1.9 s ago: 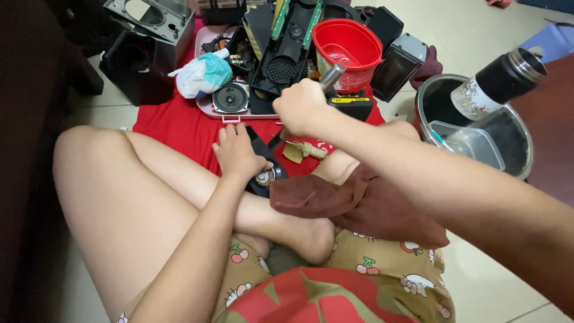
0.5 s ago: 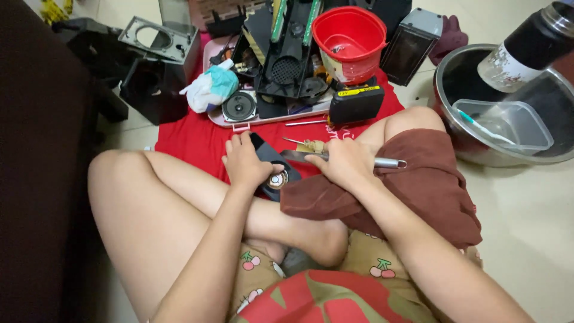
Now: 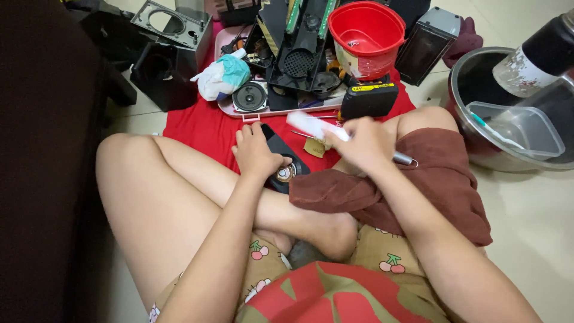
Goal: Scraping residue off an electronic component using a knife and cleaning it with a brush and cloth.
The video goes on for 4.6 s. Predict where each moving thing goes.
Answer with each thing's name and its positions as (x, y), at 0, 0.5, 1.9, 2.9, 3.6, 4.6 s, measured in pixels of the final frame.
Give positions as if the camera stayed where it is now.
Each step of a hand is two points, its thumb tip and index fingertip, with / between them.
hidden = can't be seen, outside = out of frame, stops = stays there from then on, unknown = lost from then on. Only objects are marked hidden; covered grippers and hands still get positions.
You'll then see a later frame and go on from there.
kitchen knife with steel handle: (350, 139) (361, 147) (355, 152) (337, 146) (347, 147) (367, 142)
small black speaker box: (279, 159) (271, 150) (282, 156) (279, 166) (292, 166) (298, 162)
left hand: (290, 164)/(260, 127) (281, 144)/(244, 126) (271, 160)/(257, 125) (271, 168)/(281, 131) (284, 170)/(307, 139) (301, 162)/(314, 139)
right hand: (328, 134)/(344, 147) (333, 144)/(350, 152) (327, 149)/(345, 157) (315, 147)/(337, 152) (321, 147)/(340, 149) (342, 150)/(363, 141)

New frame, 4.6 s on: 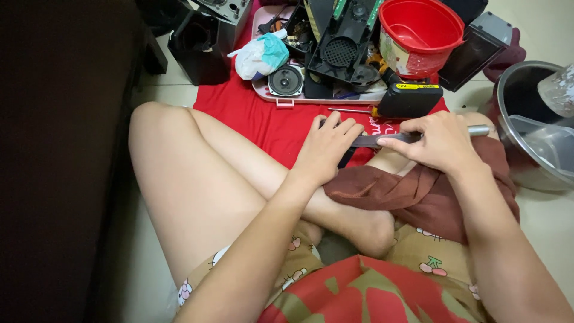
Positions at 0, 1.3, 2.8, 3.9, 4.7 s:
kitchen knife with steel handle: (411, 137) (422, 140) (407, 143) stops
small black speaker box: (336, 149) (311, 149) (319, 153) stops
left hand: (338, 150)/(358, 128) (302, 152)/(299, 120) (329, 143)/(300, 139) stops
right hand: (384, 142)/(406, 136) (392, 142)/(419, 149) (376, 146)/(398, 159) stops

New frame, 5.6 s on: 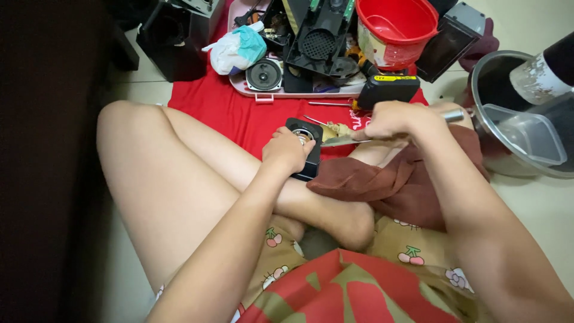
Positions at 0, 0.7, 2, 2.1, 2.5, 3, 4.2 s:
kitchen knife with steel handle: (387, 131) (360, 106) (326, 152) (334, 147) (334, 149) (351, 146) (384, 144)
left hand: (313, 141)/(279, 131) (312, 141)/(279, 131) (288, 137)/(279, 131) (287, 137)/(279, 131) (301, 141)/(278, 133) (313, 141)/(281, 132) (311, 140)/(278, 133)
right hand: (365, 146)/(382, 146) (344, 125)/(359, 119) (320, 152)/(320, 159) (328, 146)/(330, 149) (324, 148)/(327, 155) (333, 151)/(333, 152) (361, 139)/(366, 146)

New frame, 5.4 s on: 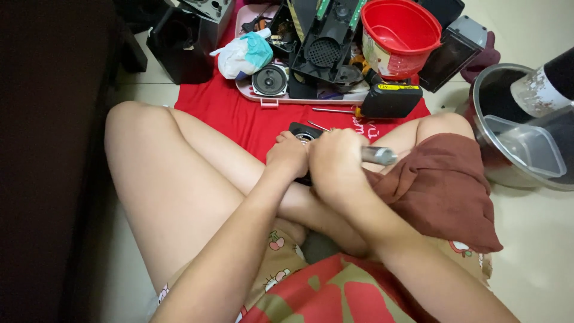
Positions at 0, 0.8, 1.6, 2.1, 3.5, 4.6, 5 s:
kitchen knife with steel handle: (345, 151) (361, 149) (352, 119) (380, 151) (379, 154) (388, 159) (375, 145)
left hand: (307, 142)/(280, 136) (305, 137)/(278, 133) (297, 136)/(278, 136) (296, 136)/(274, 137) (308, 135)/(282, 131) (323, 162)/(285, 132) (320, 168)/(283, 132)
right hand: (329, 153)/(329, 159) (342, 144)/(341, 151) (337, 122)/(340, 122) (356, 141)/(357, 146) (360, 141)/(358, 146) (358, 146)/(366, 153) (351, 141)/(354, 146)

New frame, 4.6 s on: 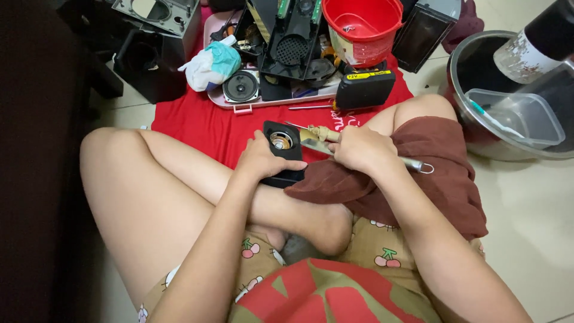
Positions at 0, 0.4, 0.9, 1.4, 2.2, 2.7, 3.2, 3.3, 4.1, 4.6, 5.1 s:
kitchen knife with steel handle: (366, 156) (352, 144) (330, 148) (350, 165) (357, 137) (342, 164) (346, 162) (346, 163) (350, 163) (348, 140) (341, 141)
small black speaker box: (283, 153) (283, 157) (279, 156) (282, 156) (282, 156) (280, 156) (280, 157) (280, 157) (280, 156) (279, 156) (269, 154)
left hand: (303, 168)/(264, 142) (301, 174)/(263, 142) (301, 170)/(260, 146) (302, 172)/(263, 142) (305, 174)/(262, 142) (303, 171)/(257, 143) (307, 166)/(252, 135) (307, 167)/(252, 136) (307, 166)/(251, 134) (305, 165)/(250, 135) (291, 161)/(262, 128)
right hand: (332, 148)/(344, 153) (326, 143)/(332, 147) (310, 149)/(313, 146) (321, 150)/(330, 160) (329, 143)/(335, 143) (317, 155)/(325, 157) (317, 152)/(326, 147) (316, 150)/(326, 149) (318, 150)/(332, 150) (332, 126)/(336, 145) (332, 133)/(331, 143)

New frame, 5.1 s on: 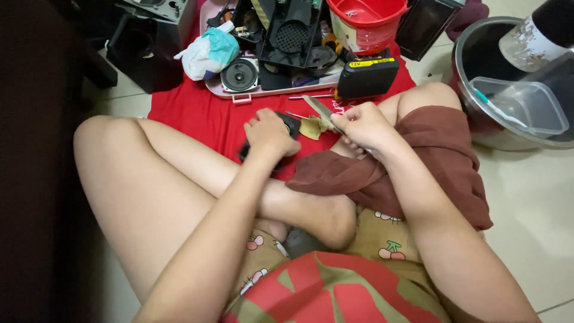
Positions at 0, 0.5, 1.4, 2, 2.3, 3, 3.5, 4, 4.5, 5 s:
kitchen knife with steel handle: (345, 127) (355, 97) (359, 124) stops
small black speaker box: (270, 141) (259, 137) stops
left hand: (292, 148)/(262, 114) (294, 161)/(276, 116) (288, 157)/(275, 121) stops
right hand: (336, 119)/(335, 130) (333, 89)/(336, 96) (320, 130)/(345, 131) (323, 134)/(344, 133) (325, 131)/(347, 133) (328, 132)/(347, 136) (330, 133)/(348, 136) (329, 133)/(346, 137) (329, 134)/(349, 139) (333, 136)/(353, 141)

